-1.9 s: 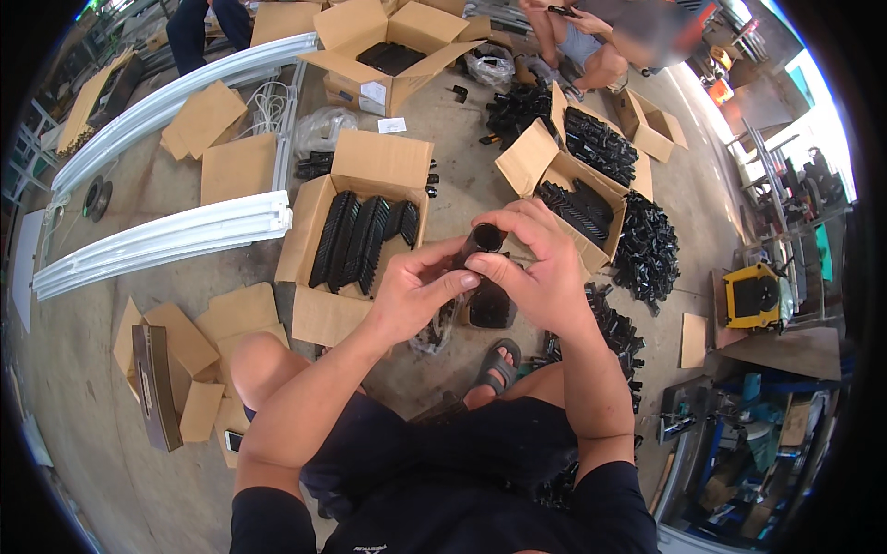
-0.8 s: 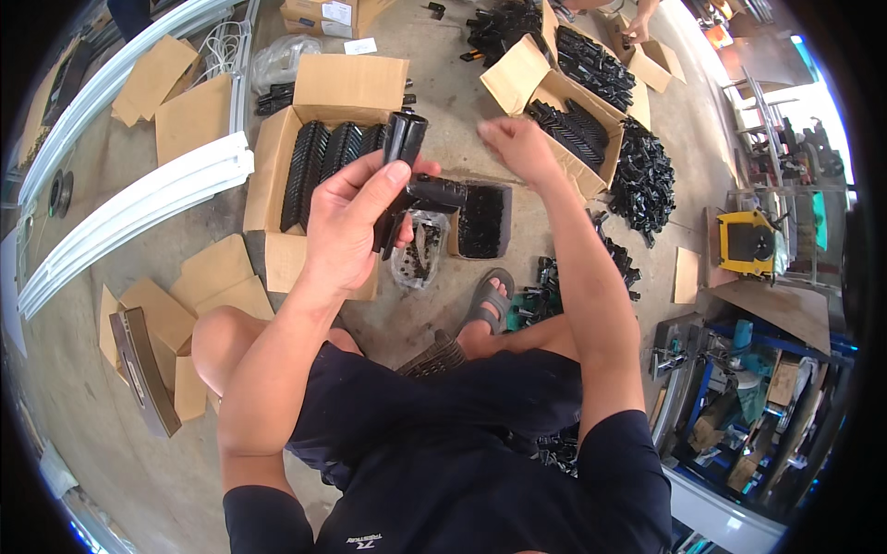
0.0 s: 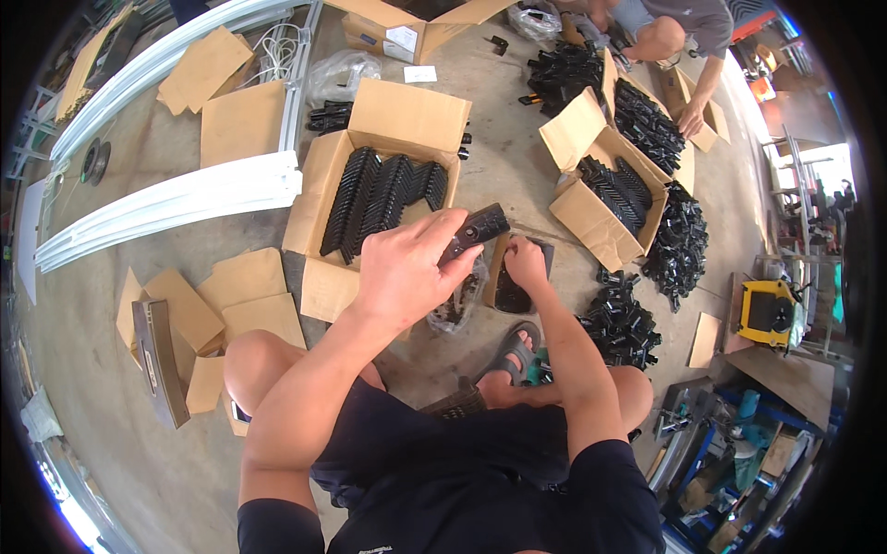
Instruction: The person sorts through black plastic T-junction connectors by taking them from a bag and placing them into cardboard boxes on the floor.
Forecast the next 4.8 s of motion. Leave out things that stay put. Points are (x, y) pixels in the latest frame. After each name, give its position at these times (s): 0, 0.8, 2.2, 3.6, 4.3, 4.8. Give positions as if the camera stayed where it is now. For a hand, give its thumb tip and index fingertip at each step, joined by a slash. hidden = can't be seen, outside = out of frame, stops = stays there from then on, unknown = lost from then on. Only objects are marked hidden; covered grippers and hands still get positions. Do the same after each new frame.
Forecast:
black T-junction connector: (463, 237) (469, 261) (476, 265) (474, 259) (420, 225) (429, 224)
left hand: (470, 250)/(460, 215) (470, 273)/(464, 250) (468, 284)/(468, 252) (466, 244)/(460, 233) (408, 199)/(403, 194) (414, 197)/(410, 195)
right hand: (512, 251)/(514, 243) (534, 257)/(525, 248) (491, 273)/(494, 252) (512, 218)/(495, 219) (435, 308)/(437, 303) (470, 275)/(468, 264)

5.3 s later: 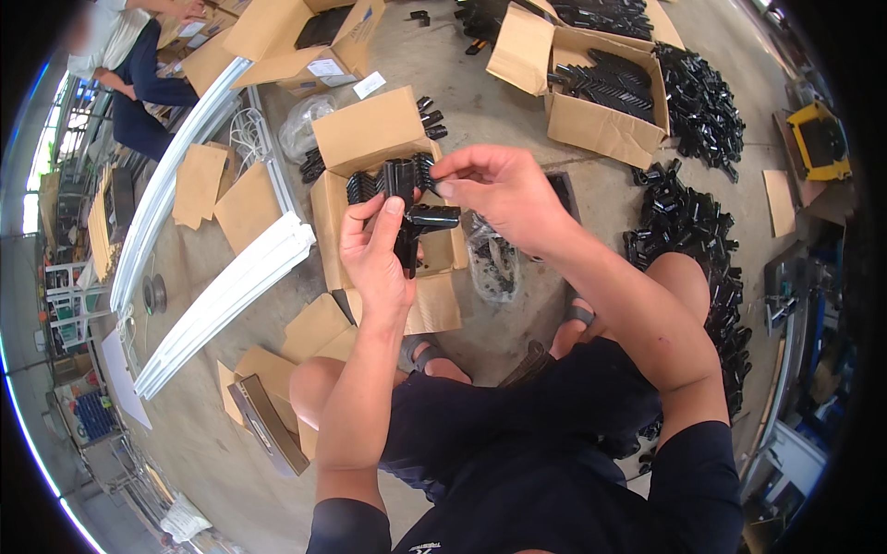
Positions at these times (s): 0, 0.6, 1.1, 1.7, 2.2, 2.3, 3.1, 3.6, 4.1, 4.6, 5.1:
black T-junction connector: (412, 211) (413, 208) (414, 215) (418, 213) (419, 216) (418, 216) (414, 217) (399, 217) (415, 206) (441, 205) (441, 214)
left hand: (392, 201)/(386, 198) (397, 205)/(384, 203) (398, 211)/(384, 205) (405, 212)/(390, 205) (403, 213)/(390, 205) (401, 211)/(389, 204) (400, 212)/(388, 203) (380, 204)/(376, 198) (397, 196)/(402, 176) (429, 245)/(420, 187) (440, 241)/(434, 208)
right hand: (445, 187)/(438, 177) (427, 192)/(426, 191) (430, 202)/(429, 198) (431, 203)/(436, 199) (434, 204)/(441, 196) (435, 206)/(440, 195) (432, 206)/(438, 200) (428, 221)/(424, 195) (441, 209)/(435, 195) (460, 174)/(451, 193) (457, 220)/(443, 194)

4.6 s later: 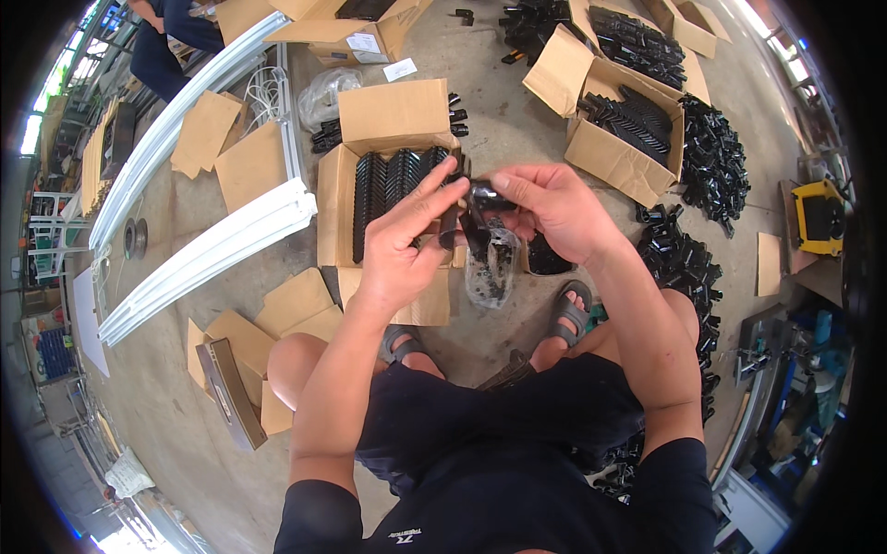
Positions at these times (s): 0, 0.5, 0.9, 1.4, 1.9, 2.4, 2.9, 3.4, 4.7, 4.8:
black T-junction connector: (473, 201) (471, 210) (477, 225) (480, 219) (457, 216) (470, 228) (477, 221) (485, 219) (474, 220) (476, 219)
left hand: (451, 238)/(458, 179) (462, 236)/(462, 203) (475, 250)/(469, 219) (484, 238)/(481, 205) (452, 199)/(465, 191) (479, 238)/(464, 207) (476, 242)/(463, 213) (480, 250)/(470, 218) (487, 237)/(477, 209) (488, 242)/(481, 210)
right hand: (498, 176)/(483, 192) (489, 219)/(478, 191) (480, 240)/(469, 209) (483, 220)/(477, 189) (543, 219)/(546, 218) (536, 227)/(537, 226) (512, 213)/(504, 199) (499, 240)/(483, 223) (506, 219)/(495, 180) (500, 219)/(490, 184)

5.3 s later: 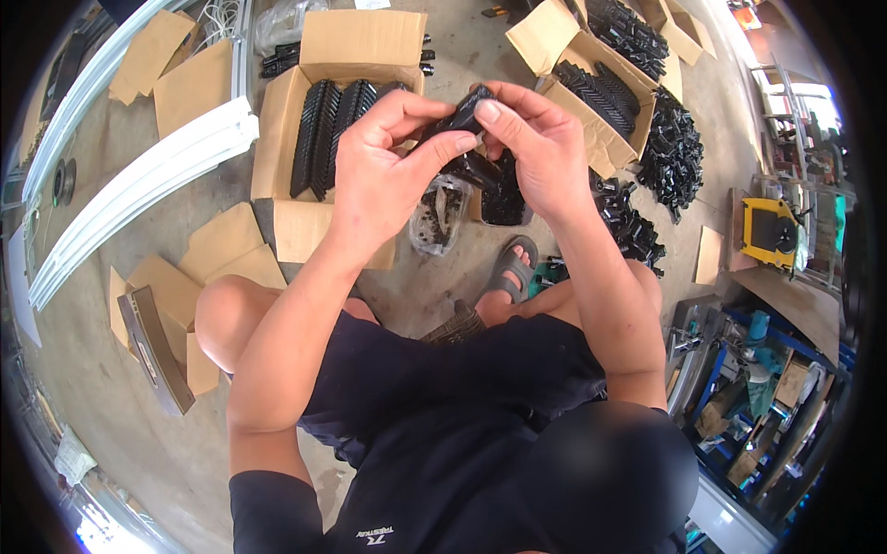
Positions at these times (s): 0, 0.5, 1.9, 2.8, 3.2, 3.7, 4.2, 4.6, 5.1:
black T-junction connector: (462, 140) (400, 121) (413, 115) (414, 115) (418, 116) (405, 112) (407, 120) (422, 120) (419, 121)
left hand: (467, 141)/(453, 119) (392, 94)/(380, 78) (403, 95)/(395, 84) (405, 94)/(396, 84) (402, 96)/(392, 84) (391, 98)/(380, 86) (372, 102)/(371, 92) (405, 106)/(395, 93) (409, 110)/(399, 97)
right hand: (481, 108)/(474, 92) (435, 207)/(439, 207) (461, 94)/(454, 84) (434, 100)/(430, 104) (442, 105)/(445, 101) (434, 105)/(437, 105) (428, 115)/(435, 108) (450, 110)/(454, 110) (443, 116)/(443, 112)

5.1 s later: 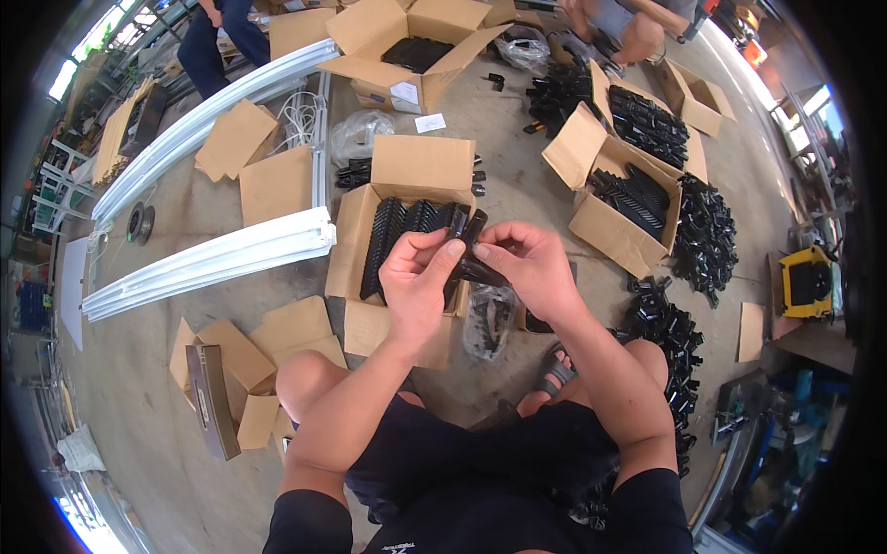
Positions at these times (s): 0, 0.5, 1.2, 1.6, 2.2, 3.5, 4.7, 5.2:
black T-junction connector: (463, 253) (466, 257) (468, 256) (469, 258) (456, 257) (448, 261) (674, 446) hidden
left hand: (455, 246)/(447, 235) (455, 246)/(449, 235) (457, 246)/(453, 235) (458, 247)/(453, 235) (433, 246)/(428, 232) (428, 244)/(428, 236) (386, 222)/(411, 207) (383, 233)/(398, 222)
right hand: (481, 250)/(481, 245) (483, 250)/(486, 247) (484, 249)/(490, 249) (489, 249)/(494, 246) (471, 255)/(478, 251) (458, 251)/(464, 249) (685, 443)/(687, 444) (709, 413)/(709, 410)

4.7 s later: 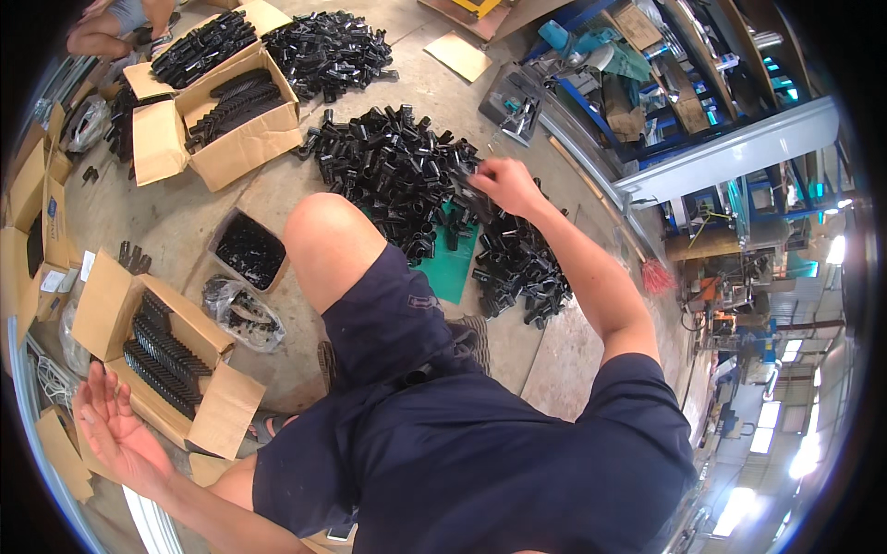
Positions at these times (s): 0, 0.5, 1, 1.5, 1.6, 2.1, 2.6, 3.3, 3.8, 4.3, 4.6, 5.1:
black T-junction connector: hidden hidden hidden hidden hidden hidden (140, 329) (137, 301) (143, 309) (152, 326) (176, 339) (201, 308)
left hand: (85, 411)/(85, 378) (100, 410)/(100, 388) (62, 426)/(60, 412) (68, 450)/(66, 437) (70, 454)/(68, 441) (69, 427)/(70, 415) (167, 341)/(155, 330) (151, 308)/(146, 293) (149, 317)/(141, 303) (157, 334)/(147, 315) (182, 343)/(173, 326) (217, 323)/(209, 312)
right hand: (474, 181)/(480, 178) (452, 142)/(453, 140) (157, 340)/(160, 329) (180, 312)/(172, 303) (179, 307)/(171, 300) (192, 331)/(195, 326) (145, 336)/(121, 316) (144, 289)/(138, 269) (169, 305)/(154, 292) (170, 342)/(158, 326) (188, 347)/(175, 334) (213, 327)/(208, 315)

